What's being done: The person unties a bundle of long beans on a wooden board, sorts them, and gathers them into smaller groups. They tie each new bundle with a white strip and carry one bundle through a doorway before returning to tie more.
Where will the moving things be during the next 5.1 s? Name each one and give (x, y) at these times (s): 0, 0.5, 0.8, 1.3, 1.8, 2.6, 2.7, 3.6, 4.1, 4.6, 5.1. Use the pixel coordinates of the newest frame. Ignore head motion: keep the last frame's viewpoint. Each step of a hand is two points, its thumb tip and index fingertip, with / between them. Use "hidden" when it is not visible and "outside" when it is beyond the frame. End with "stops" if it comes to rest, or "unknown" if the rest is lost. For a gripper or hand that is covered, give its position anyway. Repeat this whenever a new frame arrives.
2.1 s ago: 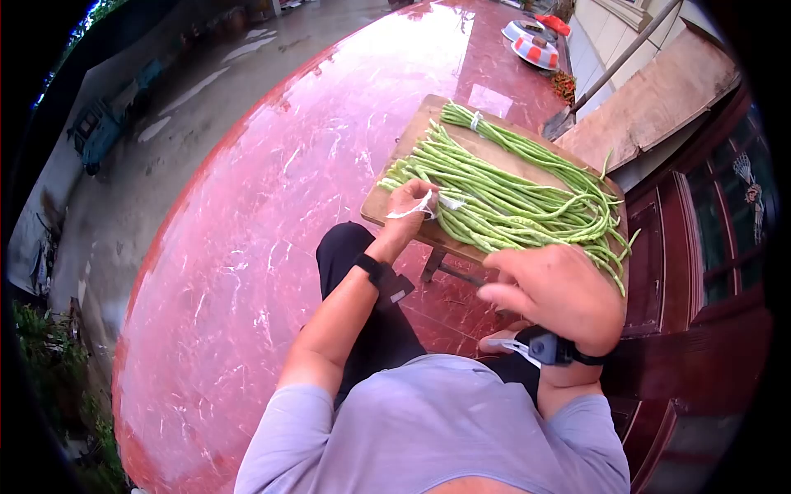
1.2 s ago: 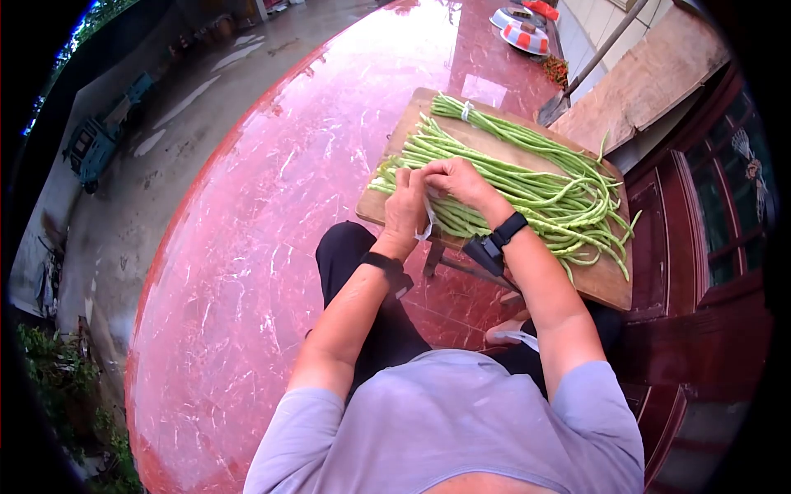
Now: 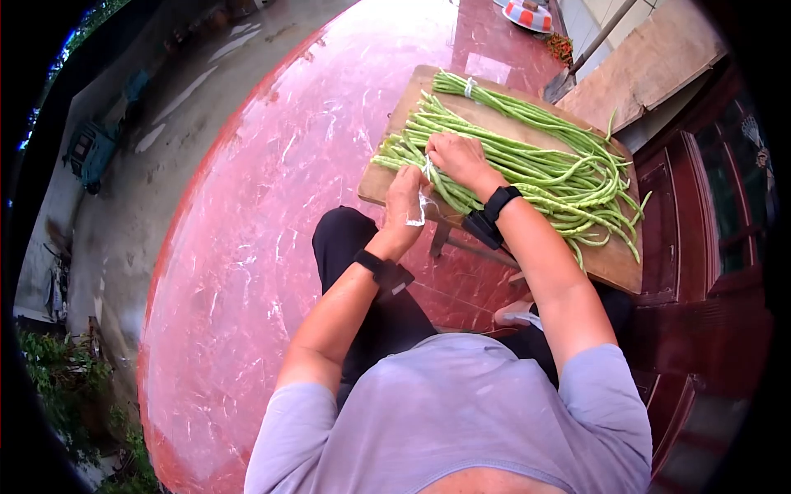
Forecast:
tied bundle of long beans: (460, 195) (478, 200) (489, 201) (496, 191) (512, 152) (522, 123) (528, 125) stops
bunch of long beans: hidden hidden hidden hidden hidden hidden hidden hidden (520, 203) (486, 178) (460, 214)
white tying strip: (425, 185) (490, 212) (490, 212) (504, 196) (545, 154) (492, 93) (495, 90) (482, 98) stops
left hand: (428, 187)/(422, 184) (379, 211)/(406, 194) (418, 177)/(446, 157) (426, 175)/(436, 155) (455, 152)/(461, 126) (457, 103)/(473, 92) (458, 111)/(473, 100) (477, 193)/(504, 172) (529, 242)/(527, 238) (469, 206)/(471, 216) (426, 170)/(441, 175)
right hand: (433, 152)/(434, 151) (481, 179)/(486, 162) (514, 235)/(511, 189) (505, 234)/(530, 185) (566, 204)/(559, 172) (571, 156)/(574, 124) (580, 160)/(588, 128) (614, 177)/(608, 159) (543, 192)/(539, 173) (482, 183)/(485, 174) (477, 192)/(486, 175)

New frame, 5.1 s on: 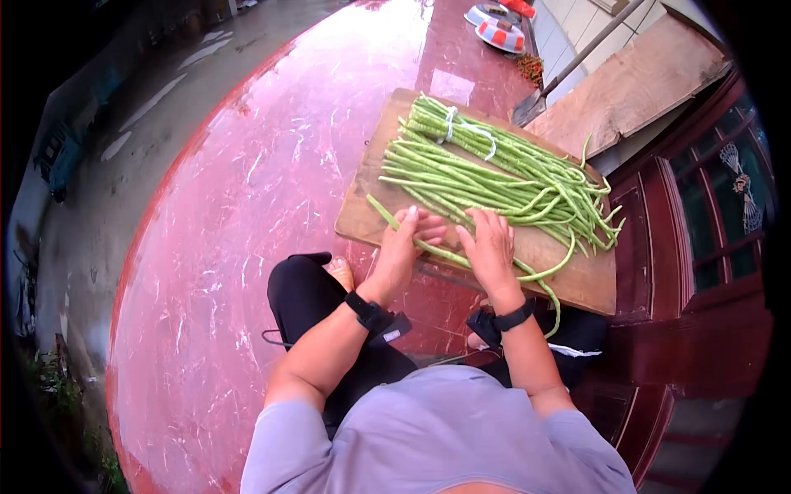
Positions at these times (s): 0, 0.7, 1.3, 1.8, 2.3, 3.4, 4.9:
bunch of long beans: (445, 253) (449, 243) (438, 243) (436, 240) (423, 241) (431, 235) (433, 247)
left hand: (412, 209)/(425, 212) (414, 197)/(440, 188) (414, 200)/(448, 193) (410, 197)/(436, 211) (400, 199)/(418, 197) (411, 193)/(433, 181) (403, 192)/(411, 195)
right hand: (462, 230)/(471, 212) (464, 241)/(470, 231) (438, 244)/(442, 234) (450, 232)/(451, 229) (455, 208)/(458, 191) (445, 228)/(449, 218) (514, 219)/(516, 202)

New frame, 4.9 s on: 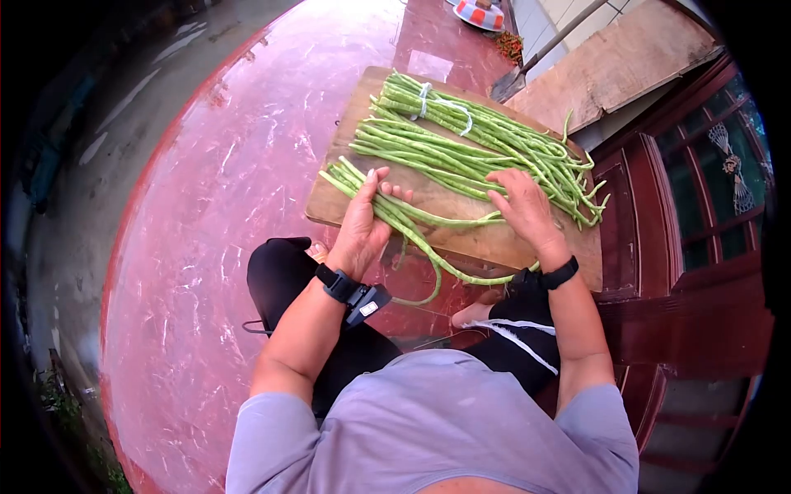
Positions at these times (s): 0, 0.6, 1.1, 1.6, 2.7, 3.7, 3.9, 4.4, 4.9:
bunch of long beans: (408, 227) (403, 222) (414, 212) (415, 208) (416, 217) (418, 220) (419, 217) (420, 215) (413, 217)
left hand: (374, 171)/(382, 174) (378, 176)/(388, 174) (379, 171)/(394, 160) (382, 173)/(397, 163) (374, 169)/(372, 180) (383, 173)/(391, 168) (385, 175)/(390, 163) (387, 175)/(392, 166) (384, 174)/(390, 186)
right hand: (493, 195)/(494, 178) (443, 167)/(448, 168) (459, 188)/(461, 191) (446, 202)/(455, 196) (541, 218)/(545, 208) (466, 198)/(462, 183) (463, 216)/(457, 201) (472, 227)/(464, 215) (443, 179)/(437, 157)

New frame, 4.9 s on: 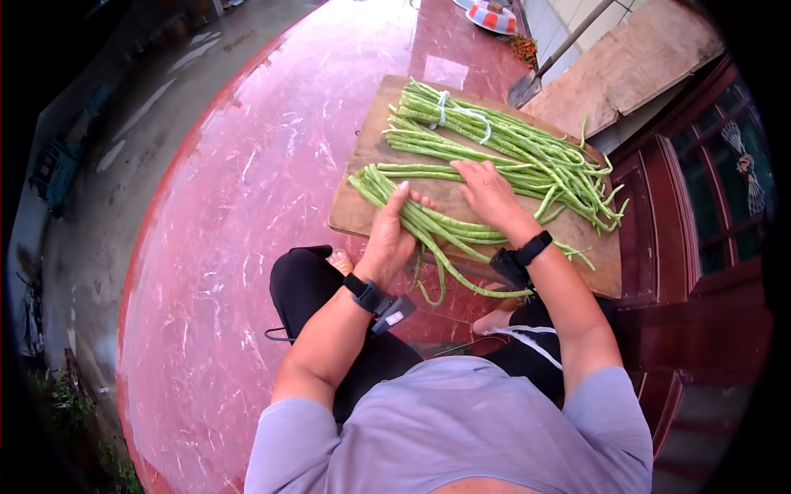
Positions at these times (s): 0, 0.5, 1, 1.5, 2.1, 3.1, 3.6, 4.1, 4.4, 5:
bunch of long beans: (435, 227) (436, 225) (434, 214) (434, 215) (451, 216) (615, 132) outside (197, 49) (67, 218) (223, 354)
white tying strip: (531, 329) (531, 329) (531, 329) (531, 329) (531, 329) (531, 329) (531, 329) (581, 362) (596, 372) (648, 220)
left hand: (406, 185)/(412, 196) (406, 184)/(410, 187) (404, 183)/(420, 184) (408, 184)/(425, 179) (433, 183)/(432, 182) (609, 19)/(611, 31) unknown
right hand: (463, 188)/(457, 166) (457, 186)/(464, 167) (449, 211)/(448, 193) (457, 204)/(452, 193) (443, 250)/(464, 190) (580, 216)/(601, 200) (585, 263)/(594, 243) unknown

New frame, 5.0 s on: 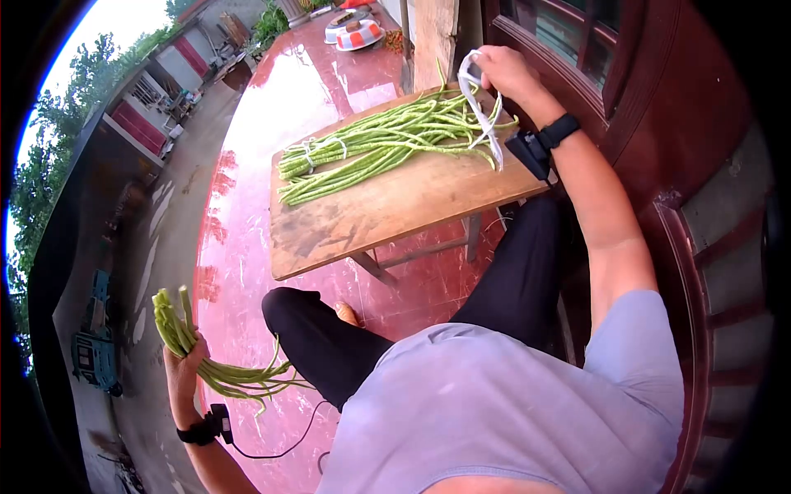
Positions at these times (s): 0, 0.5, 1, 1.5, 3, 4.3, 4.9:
bunch of long beans: (204, 364) (138, 383) (304, 318) (307, 307) (85, 315) (89, 196) (131, 101)
white tying strip: (476, 99) (502, 161) (512, 150) (512, 150) (512, 150) (512, 150) hidden
white tying strip: hidden hidden (499, 245) hidden (165, 321) (125, 196) (158, 126)
left hand: (194, 338)/(186, 327) (131, 358)/(124, 343) (314, 330)/(317, 319) (298, 317)/(305, 314) (83, 317)/(88, 314) (87, 195)/(93, 193) (126, 100)/(132, 104)
right hand: (480, 48)/(479, 52) (463, 89)/(440, 97) (500, 229)/(502, 226) (508, 223)/(512, 224) (103, 259)/(113, 269) (83, 172)/(85, 174) (136, 90)/(138, 93)

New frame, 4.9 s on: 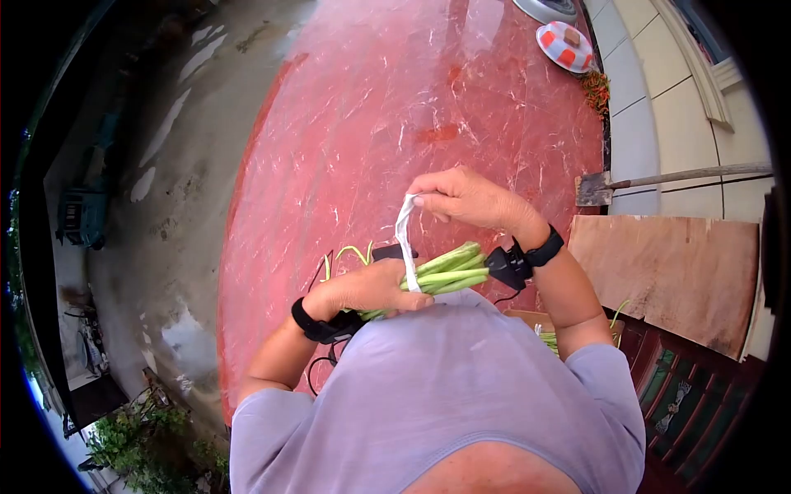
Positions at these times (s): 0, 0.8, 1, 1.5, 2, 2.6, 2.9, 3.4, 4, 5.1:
bunch of long beans: (426, 279) outside outside outside outside outside outside outside outside hidden
white tying strip: (404, 235) outside outside outside outside outside outside outside outside hidden
left hand: (430, 300)/(427, 291) outside outside outside outside outside stops
right hand: (418, 205)/(413, 204) outside outside outside outside outside outside outside outside unknown

